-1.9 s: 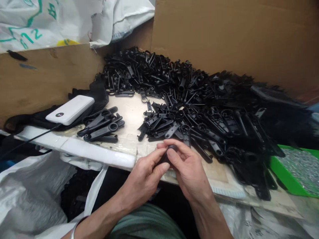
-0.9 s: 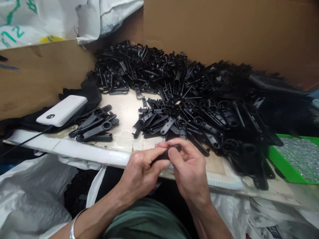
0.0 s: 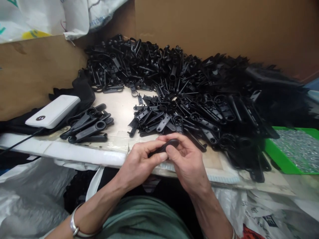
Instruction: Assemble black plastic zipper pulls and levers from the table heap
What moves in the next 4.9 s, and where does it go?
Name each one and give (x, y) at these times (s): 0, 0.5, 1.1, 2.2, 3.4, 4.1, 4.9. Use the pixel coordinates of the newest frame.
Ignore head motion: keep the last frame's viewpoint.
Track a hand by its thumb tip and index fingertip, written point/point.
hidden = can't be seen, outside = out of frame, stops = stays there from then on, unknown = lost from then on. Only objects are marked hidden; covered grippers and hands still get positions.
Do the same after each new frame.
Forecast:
black plastic lever with ring end: (164, 147) (162, 149) (159, 143) (181, 160) (180, 158) (185, 162) (182, 155)
left hand: (171, 154)/(176, 147) (168, 155)/(172, 153) (164, 149)/(169, 135) (174, 166)/(184, 157) (175, 165)/(182, 162) (179, 173)/(193, 165) (172, 159)/(164, 133)
right hand: (167, 145)/(168, 138) (168, 140)/(165, 138) (158, 156)/(161, 149) (177, 160)/(180, 158) (175, 161)/(177, 152) (174, 166)/(179, 158) (187, 159)/(190, 155)

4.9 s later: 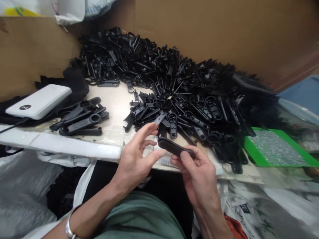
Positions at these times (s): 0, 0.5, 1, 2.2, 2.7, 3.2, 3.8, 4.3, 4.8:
black plastic lever with ring end: (175, 148) (165, 151) (171, 153) (168, 147) (169, 145) (182, 156) (184, 158) (173, 148) (164, 148)
left hand: (167, 151)/(160, 127) (171, 153)/(174, 150) (173, 162)/(182, 159) (175, 152)/(179, 151) (167, 146)/(172, 134) (181, 163)/(191, 161) (175, 161)/(189, 153) (176, 143)/(180, 159) (165, 155)/(166, 168)
right hand: (180, 151)/(183, 148) (173, 154)/(175, 147) (175, 150)/(174, 143) (177, 137)/(169, 133) (169, 152)/(170, 147) (180, 159)/(185, 148) (174, 154)/(179, 151) (186, 144)/(186, 131) (159, 148)/(163, 137)

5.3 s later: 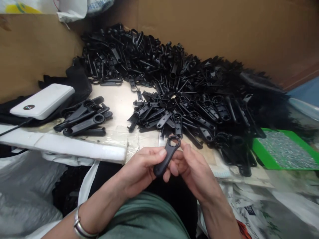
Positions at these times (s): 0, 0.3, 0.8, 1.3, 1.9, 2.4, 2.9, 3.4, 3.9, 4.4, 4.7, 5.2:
black plastic lever with ring end: (166, 156) (168, 156) (107, 127) (110, 122) (109, 124) stops
black plastic lever body with ring end: hidden hidden hidden hidden (198, 137) (214, 133) (195, 144) (187, 144) (184, 147) (181, 142) (181, 143) (178, 143)
flat black plastic lever cover: hidden hidden hidden (155, 116) (251, 178) (233, 170) (210, 154) (195, 144) (188, 144) (183, 140) (183, 141) (179, 141)
left hand: (168, 150)/(178, 168) (164, 160)/(170, 167) (103, 128)/(107, 123) (120, 125)/(121, 118) (196, 137)/(195, 139) (218, 131)/(212, 131) (198, 136)/(205, 141) (193, 152)/(201, 136) (189, 149)/(201, 136) (181, 149)/(191, 141) (180, 149)/(190, 138) (182, 149)/(185, 134)
right hand: (183, 142)/(168, 136) (172, 153)/(169, 141) (138, 139)/(133, 137) (160, 115)/(160, 116) (257, 168)/(245, 159) (237, 162)/(230, 155) (219, 143)/(218, 140) (203, 132)/(203, 131) (194, 129)/(190, 123) (191, 133)/(187, 129) (188, 136)/(184, 127) (186, 137)/(183, 130)

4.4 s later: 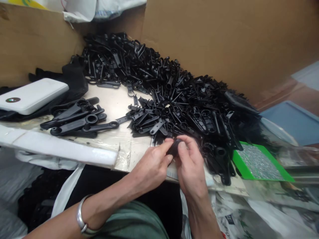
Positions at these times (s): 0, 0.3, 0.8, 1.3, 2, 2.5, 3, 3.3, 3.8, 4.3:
black plastic lever body with ring end: (172, 150) (173, 151) (170, 150) (174, 159) (173, 147) (181, 160) (175, 154) (179, 152) (118, 129) (104, 132)
flat black plastic lever cover: (174, 148) (174, 149) (171, 149) (174, 158) (173, 146) (180, 159) (174, 153) (177, 153) (115, 130) (102, 132)
left hand: (172, 157)/(181, 149) (170, 157)/(181, 147) (172, 157)/(176, 142) (170, 163)/(179, 164) (170, 148)/(169, 134) (173, 163)/(182, 155) (171, 159)/(179, 153) (171, 152)/(178, 154) (115, 141)/(116, 129) (98, 130)/(105, 122)
right hand: (182, 142)/(178, 138) (179, 144)/(175, 136) (176, 145)/(174, 138) (174, 152)/(172, 148) (173, 153)/(174, 151) (174, 159)/(178, 156) (172, 153)/(174, 148) (170, 154)/(178, 141) (210, 159)/(215, 153) (219, 163)/(228, 157)

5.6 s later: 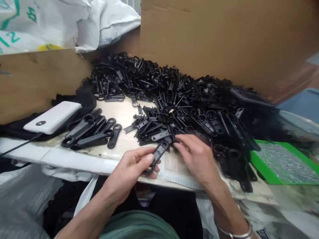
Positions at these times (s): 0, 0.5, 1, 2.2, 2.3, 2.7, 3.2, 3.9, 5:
black plastic lever body with ring end: (157, 156) (156, 155) (162, 156) (167, 159) (169, 159) (167, 159) (175, 171) (173, 166) (167, 150)
flat black plastic lever cover: hidden (169, 135) (169, 147) (168, 157) (170, 157) (167, 157) (175, 170) (173, 165) (167, 148)
left hand: (158, 155)/(161, 148) (156, 153)/(163, 147) (168, 160)/(169, 144) (172, 164)/(175, 151) (171, 163)/(174, 151) (171, 162)/(177, 152) (173, 173)/(176, 180) (173, 173)/(178, 176) (172, 149)/(175, 139)
right hand: (178, 143)/(176, 137) (175, 136)/(176, 133) (176, 163)/(171, 161) (173, 153)/(174, 141) (173, 153)/(174, 144) (172, 157)/(170, 147) (173, 166)/(172, 160) (175, 166)/(174, 163) (167, 159)/(173, 148)

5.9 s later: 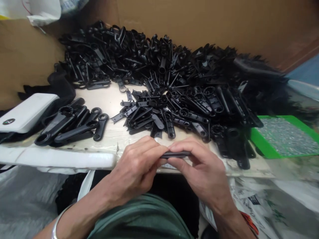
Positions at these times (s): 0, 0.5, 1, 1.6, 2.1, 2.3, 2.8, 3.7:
black plastic lever body with ring end: (174, 155) (175, 151) (175, 152) (171, 152) (168, 148) (171, 152) (164, 141) (165, 146)
flat black plastic lever cover: (173, 154) (173, 150) (172, 152) (170, 152) (166, 148) (169, 151) (163, 140) (165, 145)
left hand: (165, 161)/(173, 157) (167, 159)/(175, 154) (166, 157)/(176, 149) (166, 158)/(176, 150) (163, 154)/(172, 144) (166, 158)/(176, 149) (170, 149)/(169, 137) (169, 150)/(170, 164)
right hand: (168, 158)/(172, 154) (165, 154)/(172, 143) (166, 155)/(172, 150) (165, 155)/(169, 149) (162, 150)/(167, 147) (166, 152)/(170, 148) (169, 146)/(170, 146) (165, 140)/(162, 137)

